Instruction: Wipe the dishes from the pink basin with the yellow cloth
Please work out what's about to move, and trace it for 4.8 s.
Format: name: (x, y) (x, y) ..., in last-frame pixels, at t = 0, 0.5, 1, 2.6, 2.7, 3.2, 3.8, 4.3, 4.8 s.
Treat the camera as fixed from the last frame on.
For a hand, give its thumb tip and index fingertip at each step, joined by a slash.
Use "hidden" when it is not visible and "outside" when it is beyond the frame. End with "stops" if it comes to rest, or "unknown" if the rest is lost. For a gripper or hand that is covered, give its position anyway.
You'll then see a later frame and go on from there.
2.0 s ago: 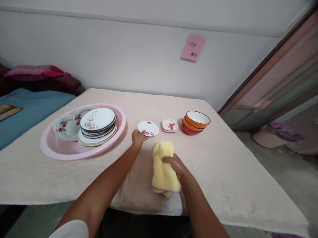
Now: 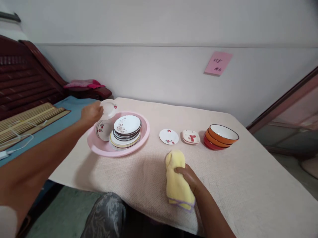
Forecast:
yellow cloth: (178, 179) (175, 177) (187, 162) (175, 160) (173, 160) (162, 161) (163, 165) (171, 162) (182, 164)
small white plate with red flowers: (107, 109) (157, 147) (161, 154) (166, 161) (165, 161) (172, 153) (163, 149) (162, 154) (165, 156)
left hand: (103, 108)/(100, 107) (148, 140)/(148, 137) (156, 151)/(158, 148) (170, 170)/(170, 155) (169, 171)/(170, 156) (158, 158)/(162, 156) (156, 151)/(161, 151) (161, 156)/(164, 153) (157, 154)/(159, 150)
right hand: (176, 171)/(172, 166) (176, 158)/(172, 159) (193, 151)/(191, 152) (174, 160)/(173, 154) (173, 161)/(171, 155) (167, 170)/(161, 168) (168, 172)/(163, 169) (171, 162)/(171, 157) (187, 160)/(185, 156)

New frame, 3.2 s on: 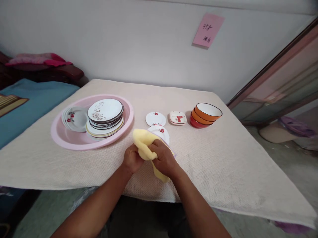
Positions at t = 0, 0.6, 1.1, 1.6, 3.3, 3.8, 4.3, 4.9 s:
yellow cloth: (148, 147) (150, 150) (158, 146) (169, 146) hidden (173, 148) (155, 167) (161, 163)
small white plate with red flowers: (158, 137) (148, 134) (148, 139) (151, 141) (157, 150) (158, 160) (144, 141) (155, 137)
left hand: (144, 144)/(148, 141) (141, 137)/(147, 136) (146, 142)/(149, 138) (142, 139)/(145, 135) (145, 142)/(147, 145) (150, 145)/(152, 149) (130, 136)/(133, 141) (146, 140)/(145, 143)
right hand: (153, 155)/(147, 154) (156, 156)/(150, 154) (157, 146)/(157, 141) (173, 141)/(172, 138) unknown

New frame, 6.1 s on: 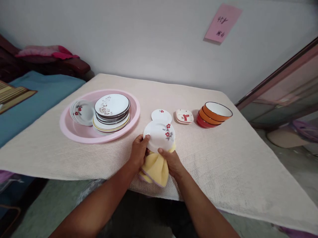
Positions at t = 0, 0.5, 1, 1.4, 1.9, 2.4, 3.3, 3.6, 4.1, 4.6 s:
yellow cloth: (156, 168) (165, 175) (175, 141) (185, 149) (177, 162) (183, 163) (183, 162) (182, 162) (181, 161) (175, 160)
small white plate with red flowers: (160, 137) (167, 144) (166, 157) (155, 135) (153, 133) (158, 119) (163, 116) stops
left hand: (151, 135)/(150, 139) (156, 140)/(155, 144) (157, 146)/(157, 148) (148, 133)/(146, 136) (147, 132)/(146, 133) (153, 120)/(149, 123) (157, 119)/(156, 123) (161, 119)/(159, 121) (161, 133)/(159, 135) (80, 105)/(75, 106)
right hand: (159, 149)/(157, 138) (169, 146)/(159, 145) (174, 145)/(167, 146) (189, 140)/(182, 135) (173, 153)/(169, 144) (182, 152)/(179, 148) (181, 152)/(178, 147) (181, 151)/(178, 147) (177, 151)/(175, 149) (172, 149)/(171, 149)

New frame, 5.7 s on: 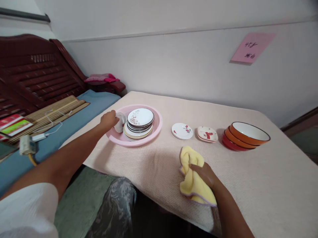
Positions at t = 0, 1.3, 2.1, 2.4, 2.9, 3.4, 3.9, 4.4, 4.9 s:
yellow cloth: (194, 177) (199, 171) (181, 158) (190, 157) (188, 157) (178, 160) (184, 163) (182, 159) (192, 164)
small white plate with red flowers: (119, 122) (177, 147) (187, 149) (179, 151) (179, 152) (183, 145) (173, 143) (176, 150) (177, 147)
left hand: (117, 119)/(115, 116) (171, 145)/(171, 141) (180, 157)/(182, 150) (178, 154)/(179, 144) (181, 158)/(182, 145) (176, 158)/(175, 148) (170, 151)/(170, 139) (176, 159)/(179, 146) (171, 152)/(173, 141)
right hand: (191, 164)/(191, 165) (200, 157)/(199, 156) (181, 152)/(182, 149) (190, 148)/(193, 145) (187, 147)/(189, 144) (177, 163)/(175, 160) (184, 161)/(183, 157) (180, 157)/(183, 147) (192, 155)/(195, 151)

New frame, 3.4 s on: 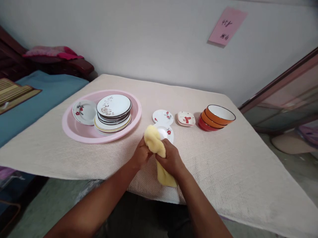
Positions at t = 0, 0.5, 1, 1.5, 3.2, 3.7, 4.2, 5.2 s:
yellow cloth: (159, 151) (165, 152) (164, 148) (173, 151) hidden hidden (167, 185) (177, 169)
small white plate with red flowers: (164, 134) (154, 133) (157, 139) (157, 137) (167, 162) (164, 158) (154, 143) (161, 144)
left hand: (157, 149)/(156, 138) (150, 143)/(150, 128) (157, 150)/(160, 135) (152, 144)/(154, 130) (158, 146)/(154, 146) (155, 143)/(151, 141) (145, 133)/(143, 134) (154, 139)/(153, 137)
right hand: (158, 154)/(157, 151) (166, 150)/(165, 146) (161, 147)/(164, 136) (173, 143)/(175, 138) unknown

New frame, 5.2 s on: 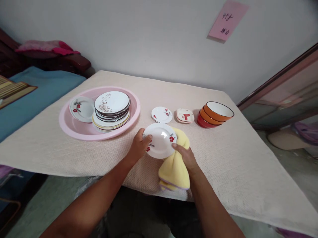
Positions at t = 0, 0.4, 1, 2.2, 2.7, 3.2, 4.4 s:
yellow cloth: (176, 165) (178, 154) (160, 150) (175, 153) (181, 175) hidden (173, 160)
small white plate with red flowers: (160, 140) (158, 138) (164, 138) (159, 143) (167, 152) (162, 144) (155, 124)
left hand: (153, 136)/(152, 134) (156, 138)/(155, 134) (161, 158)/(164, 146) (153, 146)/(157, 140) (158, 140)/(162, 146) (152, 134)/(155, 138) (152, 126)/(152, 125)
right hand: (173, 143)/(171, 135) (182, 136)/(183, 134) (159, 152)/(157, 147) (175, 144)/(174, 140) (177, 147)/(176, 149) unknown

